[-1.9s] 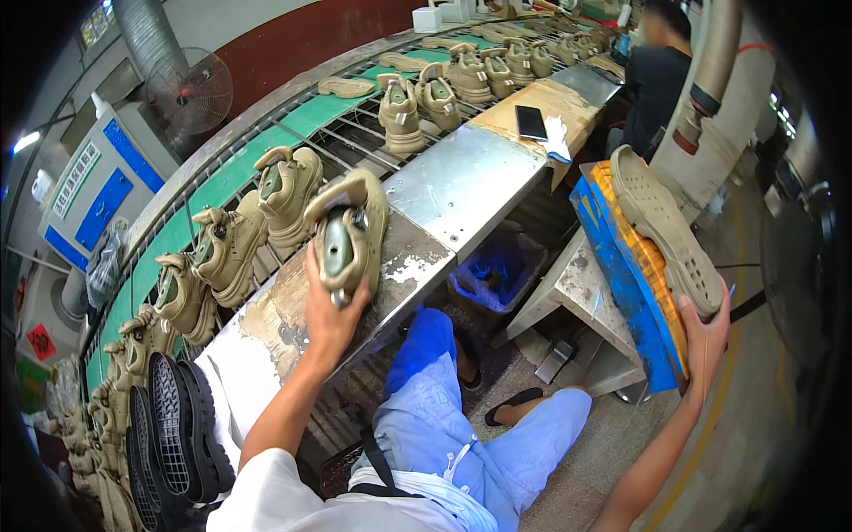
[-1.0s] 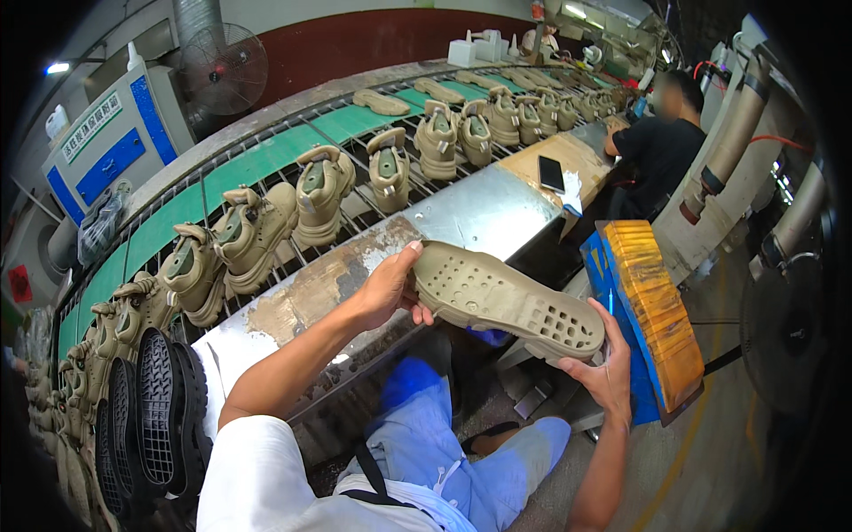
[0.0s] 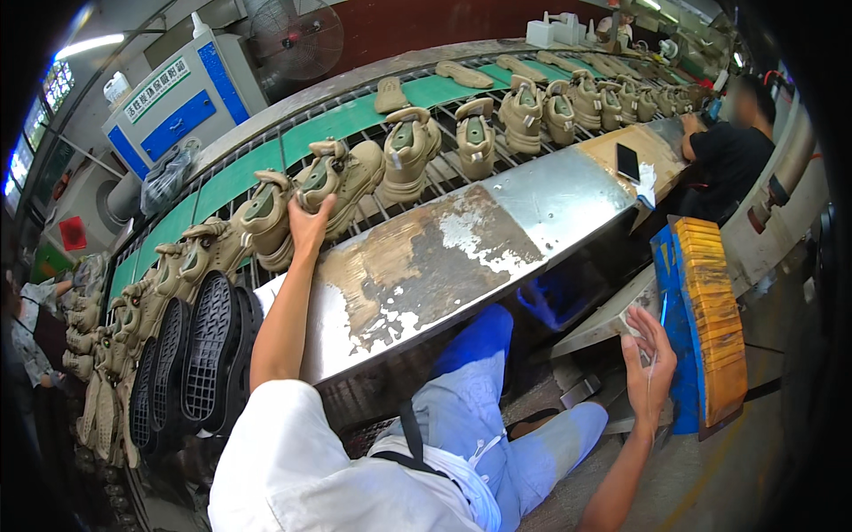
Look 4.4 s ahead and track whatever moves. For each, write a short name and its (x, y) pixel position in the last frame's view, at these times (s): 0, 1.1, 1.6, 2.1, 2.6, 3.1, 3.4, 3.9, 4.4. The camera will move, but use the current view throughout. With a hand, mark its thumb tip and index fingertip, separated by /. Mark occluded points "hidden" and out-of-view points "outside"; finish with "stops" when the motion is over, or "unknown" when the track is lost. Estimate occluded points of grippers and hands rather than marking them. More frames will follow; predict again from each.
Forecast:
tan lace-up shoe upper: (335, 181) (535, 296) (747, 293) (743, 283) (739, 280) (734, 278) (721, 329) (732, 350) (724, 343)
tan rubber sole: (355, 203) (518, 327) (720, 310) (717, 304) (715, 299) (716, 302) (697, 346) (703, 359) (693, 351)
blue-tipped marking pen: (663, 314) (620, 351) (766, 374) (761, 390) (756, 404) (751, 418) (687, 431) (712, 443) (714, 443)
orange and blue turntable platform: (700, 323) (700, 323) (700, 323) (742, 308) (746, 318) (731, 330) (697, 362) (701, 373) (692, 366)
left hand: (338, 199)/(310, 187) (473, 210)/(486, 222) (725, 204)/(721, 218) (698, 250)/(712, 204) (691, 248)/(715, 214) (693, 262)/(702, 226) (666, 364)/(694, 343) (673, 456)/(698, 436) (662, 414)/(694, 404)
right hand: (627, 337)/(639, 308) (550, 373)/(594, 334) (739, 351)/(760, 345) (754, 351)/(765, 337) (749, 348)/(761, 335) (753, 426)/(758, 406) (687, 445)/(690, 428) (719, 436)/(723, 413) (718, 430)/(717, 418)

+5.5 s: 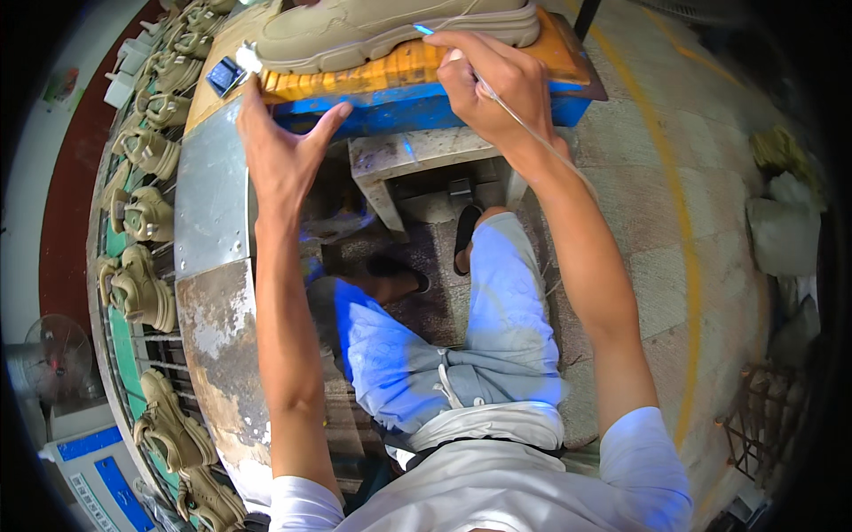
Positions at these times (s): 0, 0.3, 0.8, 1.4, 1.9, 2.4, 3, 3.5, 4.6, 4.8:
tan lace-up shoe upper: (393, 20) outside (412, 9) (435, 3) (435, 11) (403, 14) (417, 3) (172, 214) (150, 321) (150, 321)
tan rubber sole: (393, 47) (408, 40) (421, 60) (439, 41) (434, 52) (409, 56) (409, 59) (400, 29) (403, 42) (276, 264)
blue-tipped marking pen: (459, 64) (538, 75) (439, 84) (536, 59) (586, 90) (628, 108) (534, 29) (545, 19) (551, 12) (332, 138)
orange and blue turntable platform: (419, 86) (414, 89) (418, 99) (447, 90) (434, 96) (411, 91) (426, 85) stops
left hand: (345, 105)/(257, 72) (321, 70)/(278, 40) (282, 152)/(298, 131) (267, 117)/(282, 97) (264, 82)/(283, 71) (259, 107)/(262, 92) outside (87, 224)/(113, 176) (172, 329)/(140, 348) (197, 331)/(201, 301)
right hand: (449, 60)/(435, 42) (531, 68)/(514, 54) (433, 86)/(411, 70) (523, 54)/(505, 40) (576, 79)/(556, 67) (622, 108)/(589, 67) (425, 80)/(494, 27) (453, 73)/(497, 17) (484, 81)/(497, 17) (355, 259)/(328, 150)

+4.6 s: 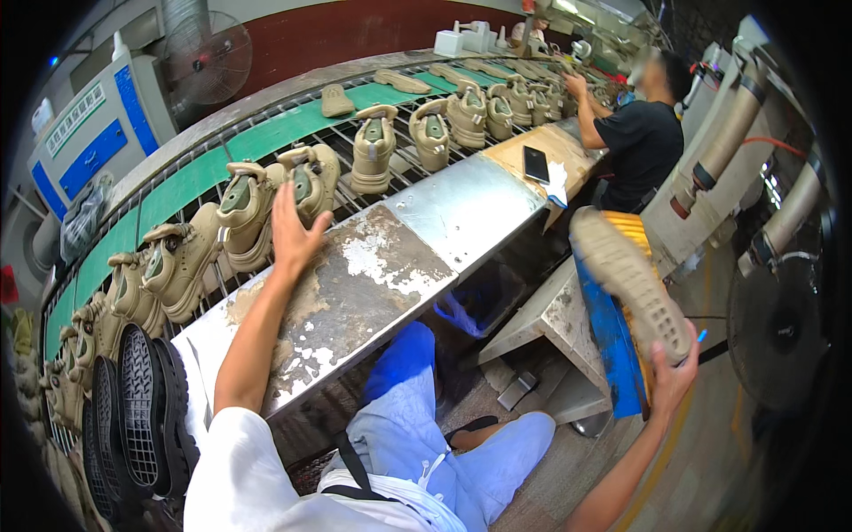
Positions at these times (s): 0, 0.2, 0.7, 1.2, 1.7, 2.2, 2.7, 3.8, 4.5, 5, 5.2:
tan rubber sole: (631, 282) (488, 303) (278, 103) (324, 123) stops
tan lace-up shoe upper: (182, 259) (182, 259) (182, 259) (182, 254) (195, 270) (301, 345) (591, 298) (674, 265) (660, 294) (667, 324) (673, 323)
tan rubber sole: (200, 287) (200, 287) (200, 287) (203, 270) (219, 294) (304, 379) hidden (638, 279) (636, 313) (636, 330) (639, 335)
blue-tipped marking pen: (700, 338) (599, 300) (578, 295) (555, 315) (470, 311) (413, 347) (670, 377) hidden (630, 413) (679, 416) (675, 407)
orange and blue turntable platform: (615, 326) (615, 326) (615, 326) (615, 326) (615, 326) (615, 326) (615, 326) (621, 314) (628, 330) (609, 344) (614, 343)
left hand: (328, 213)/(292, 181) (383, 254)/(390, 242) (231, 138)/(226, 139) (178, 274)/(152, 279) (203, 273)/(170, 283) (223, 338)/(208, 324) (545, 175)/(547, 174) (622, 234)/(636, 201) (630, 313)/(639, 265) (623, 407)/(653, 383) (637, 423)/(656, 397)
right hand: (650, 343)/(679, 318) (549, 356)/(577, 297) (538, 320)/(545, 289) (528, 336)/(526, 315) (440, 335)/(431, 318) (356, 405)/(379, 338) (601, 383)/(658, 352) (691, 321)/(703, 309) (640, 417)/(638, 404) (687, 421)/(683, 393) (681, 402)/(678, 380)

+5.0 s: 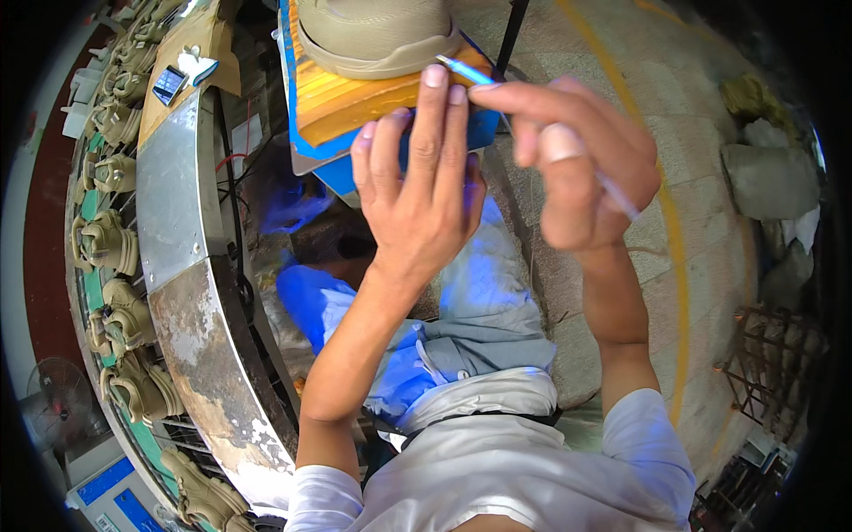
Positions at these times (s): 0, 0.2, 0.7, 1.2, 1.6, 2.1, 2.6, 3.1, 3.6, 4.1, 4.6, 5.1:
tan lace-up shoe upper: (373, 24) (384, 4) (376, 8) (338, 15) (284, 29) outside outside (286, 1) outside outside (331, 12) outside
tan rubber sole: (375, 63) (389, 56) (371, 67) (360, 83) (312, 71) (310, 29) (319, 34) (339, 46) (352, 29) (359, 32) (341, 55) (314, 77)
blue-tipped marking pen: (532, 122) (503, 122) (544, 102) (472, 138) (339, 123) (328, 41) (426, 43) (350, 74) (411, 32) (465, 28) (573, 50) (390, 36)
orange and blue turntable platform: (379, 104) (388, 91) (361, 96) (347, 115) (347, 73) (344, 64) (342, 77) (343, 87) (366, 67) (362, 70) (350, 80) (325, 90)
left hand: (458, 160)/(451, 99) (506, 150)/(487, 101) (471, 161)/(461, 109) (350, 177)/(350, 129) (238, 177)/(216, 138) (252, 90)/(180, 89) (251, 75)/(203, 51) (233, 173)/(233, 155) (202, 138)/(212, 116) (195, 114)/(215, 94) (197, 97)/(207, 88) (304, 188)/(294, 167)
right hand: (558, 124)/(498, 75) (498, 107)/(453, 77) (503, 85)/(479, 71) (461, 107)/(410, 96) (318, 119)/(303, 104) (322, 48)/(304, 35) (427, 48)/(406, 27) (357, 75)/(328, 64) (409, 36)/(386, 20) (459, 27)/(437, 12) (557, 37)/(543, 16) (341, 102)/(361, 43)

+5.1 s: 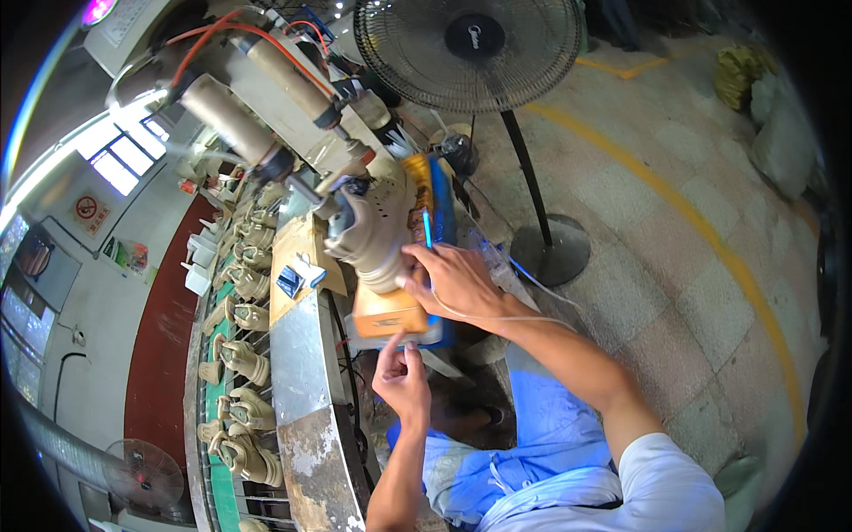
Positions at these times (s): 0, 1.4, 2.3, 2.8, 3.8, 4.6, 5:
tan lace-up shoe upper: (370, 226) (295, 529) (253, 474) stops
tan rubber sole: (393, 266) (410, 207) (341, 412) (203, 485) hidden (210, 474) (210, 474)
blue-tipped marking pen: (429, 234) hidden (313, 359) (332, 344) (338, 512) (352, 522) (351, 520)
orange and blue turntable platform: (403, 273) (409, 255) stops
left hand: (398, 335)/(392, 323) outside (284, 482)/(293, 464) (211, 505)/(218, 509) (513, 396)/(525, 397) (507, 419)/(519, 422) (495, 427)/(506, 431)
right hand: (411, 280)/(415, 242) (455, 210)/(451, 175) (346, 412)/(322, 361) (353, 387)/(332, 367) (357, 528)/(343, 531) (368, 530)/(352, 527) (376, 528)/(356, 526)

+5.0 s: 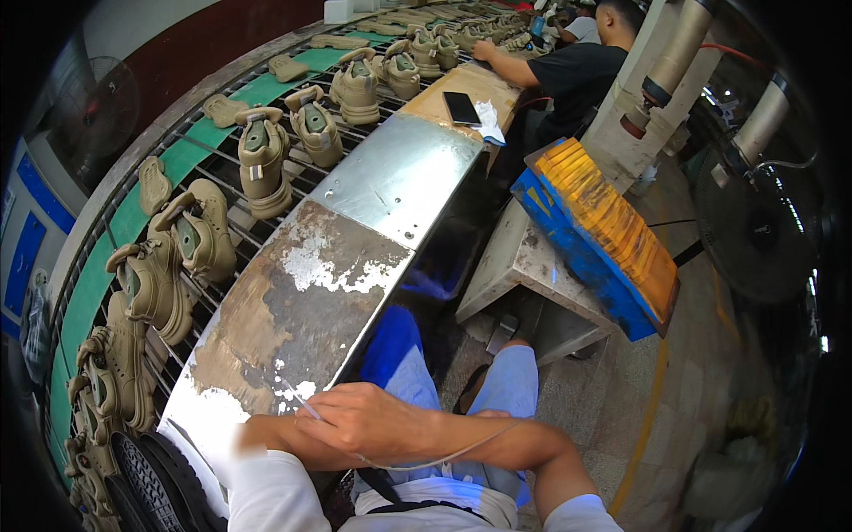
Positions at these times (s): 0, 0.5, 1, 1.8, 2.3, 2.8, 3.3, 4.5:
blue-tipped marking pen: (304, 403) (304, 401) (308, 399) (310, 400) (523, 278) (628, 202) stops
left hand: (509, 421)/(512, 431) (506, 418)/(509, 428) (504, 417)/(507, 427) (507, 421)/(509, 431) (507, 423)/(509, 432) (445, 297)/(461, 282) (425, 369)/(438, 364) (426, 380)/(427, 365)
right hand: (329, 435)/(307, 417) (332, 436)/(312, 417) (330, 432)/(316, 419) (332, 439)/(313, 422) (364, 394)/(352, 375) (628, 200)/(628, 206) (630, 201)/(634, 223) (629, 202)/(629, 218)

